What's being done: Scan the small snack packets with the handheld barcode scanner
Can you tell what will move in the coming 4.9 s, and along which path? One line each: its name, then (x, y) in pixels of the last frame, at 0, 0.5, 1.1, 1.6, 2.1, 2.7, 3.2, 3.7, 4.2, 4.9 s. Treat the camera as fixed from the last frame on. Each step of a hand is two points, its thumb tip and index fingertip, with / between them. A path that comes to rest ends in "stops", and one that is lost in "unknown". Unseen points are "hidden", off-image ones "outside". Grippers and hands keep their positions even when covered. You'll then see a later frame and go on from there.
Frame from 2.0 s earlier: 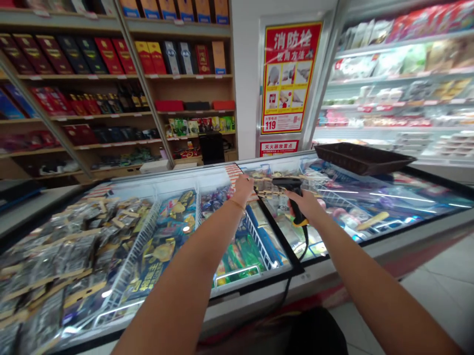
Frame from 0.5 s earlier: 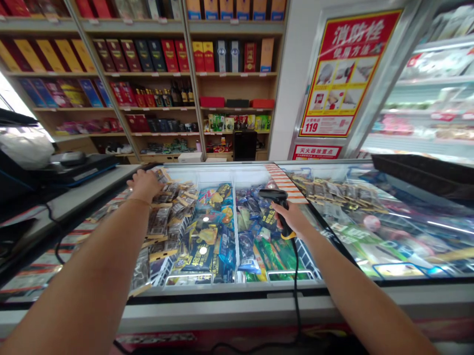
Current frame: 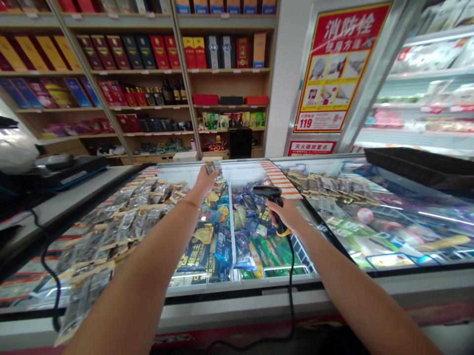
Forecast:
black and yellow barcode scanner: (273, 199) (271, 201) (270, 201) (288, 192) (384, 191) (353, 187) (283, 193) (278, 202) stops
small dark snack packet: (212, 169) (235, 184) (236, 185) (240, 184) (304, 171) hidden hidden hidden hidden hidden
bunch of dark snack packets: (87, 286) (87, 286) (87, 286) (87, 286) (87, 286) (87, 286) (87, 286) (102, 267) (134, 234) (159, 201)
left hand: (219, 171)/(214, 167) (241, 186)/(237, 183) (241, 188)/(238, 183) (244, 185)/(239, 183) (314, 171)/(304, 168) (294, 176)/(292, 173) (224, 183)/(220, 178) (139, 269)/(115, 240) (164, 245)/(142, 225) (181, 198)/(165, 199)
right hand: (264, 202)/(270, 204) (263, 205)/(269, 208) (264, 207)/(271, 211) (281, 194)/(286, 199) (370, 191)/(379, 198) (340, 186)/(348, 192) (272, 193)/(279, 198) (268, 203)/(275, 207) stops

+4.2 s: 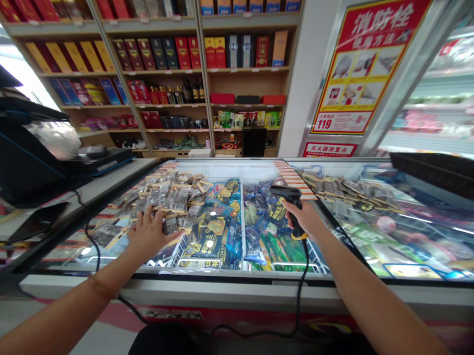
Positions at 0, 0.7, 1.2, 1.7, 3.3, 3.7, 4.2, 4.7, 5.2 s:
black and yellow barcode scanner: (290, 201) (293, 202) (301, 198) (308, 201) (444, 201) (364, 188) (291, 193) stops
small dark snack packet: hidden hidden (243, 169) (261, 177) (356, 180) hidden hidden hidden hidden
small dark snack packet: hidden hidden hidden hidden hidden hidden hidden (194, 183) (235, 172)
bunch of dark snack packets: (159, 217) (180, 190) (176, 201) stops
left hand: (182, 230)/(164, 211) (198, 190)/(184, 189) (243, 174)/(240, 178) (260, 182)/(259, 183) (370, 179)/(362, 175) (302, 175)/(299, 174) (219, 184)/(216, 177) (198, 196)/(191, 174) (239, 177)/(231, 170)
right hand: (280, 202)/(288, 208) (281, 203)/(289, 207) (290, 196)/(296, 201) (300, 202)/(306, 208) (422, 198)/(433, 207) (350, 186)/(358, 192) (281, 191)/(288, 196) (282, 197)/(288, 202) (282, 198)/(288, 203)

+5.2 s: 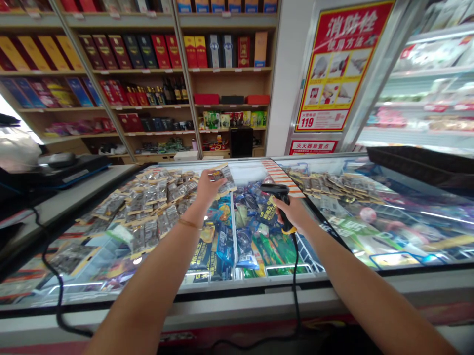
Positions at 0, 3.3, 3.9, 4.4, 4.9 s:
black and yellow barcode scanner: (280, 198) (278, 200) (288, 196) (390, 187) (355, 188)
small dark snack packet: (221, 176) hidden (236, 187) (297, 175) hidden
right hand: (270, 200)/(277, 205) (271, 209)/(280, 212) (281, 199)/(288, 203) (374, 186)/(385, 195) (341, 187)/(351, 194)

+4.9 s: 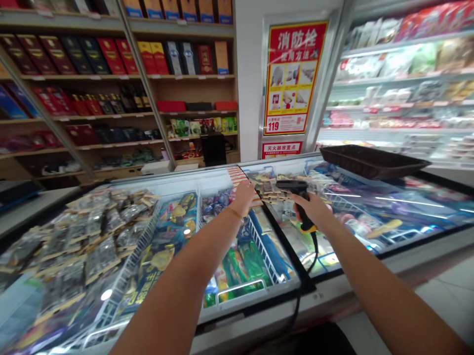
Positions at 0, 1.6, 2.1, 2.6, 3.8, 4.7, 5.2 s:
black and yellow barcode scanner: (298, 195) (229, 217) (224, 221) (226, 219) (307, 195) (236, 215) (236, 215)
small dark snack packet: hidden (195, 199) (194, 201) (195, 201) (258, 184) hidden hidden
small dark snack packet: hidden hidden hidden hidden hidden (172, 207) (201, 206)
right hand: (286, 195)/(296, 201) (220, 220)/(229, 222) (217, 227)/(227, 228) (218, 224)/(227, 227) (297, 195)/(305, 200) (226, 217)/(234, 220) (227, 216)/(235, 219)

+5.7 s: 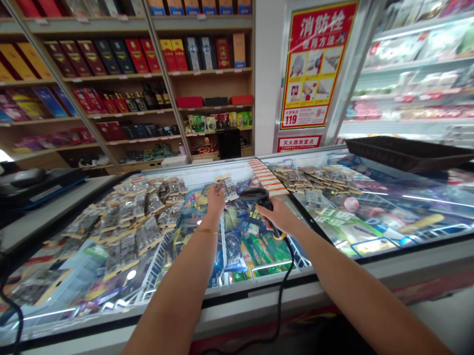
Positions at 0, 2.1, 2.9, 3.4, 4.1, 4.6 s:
black and yellow barcode scanner: (260, 202) (326, 180) (268, 195) stops
small dark snack packet: hidden hidden hidden (220, 168) (230, 179) (231, 179)
left hand: (223, 189)/(221, 185) (272, 176)/(266, 173) unknown
right hand: (254, 208)/(262, 210) (315, 179)/(322, 185) (259, 195)/(265, 199) (259, 196)/(266, 201) stops

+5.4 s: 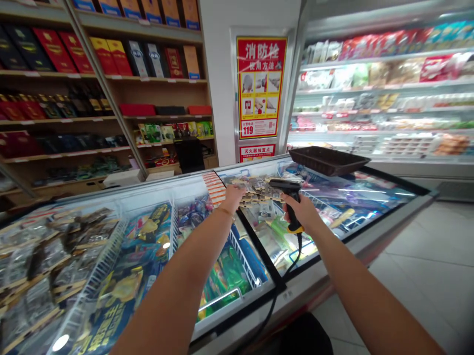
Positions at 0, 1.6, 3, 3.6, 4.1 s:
black and yellow barcode scanner: (290, 195) (211, 224) (210, 224) (303, 195) (276, 197)
small dark snack packet: hidden (155, 218) (171, 208) (250, 174) (243, 186)
left hand: (246, 188)/(243, 188) (163, 224)/(157, 218) (172, 211)/(175, 208) (253, 176)/(250, 176) unknown
right hand: (280, 195)/(286, 201) (200, 228)/(210, 229) (201, 231)/(210, 233) (292, 195)/(299, 201) (266, 197)/(273, 203)

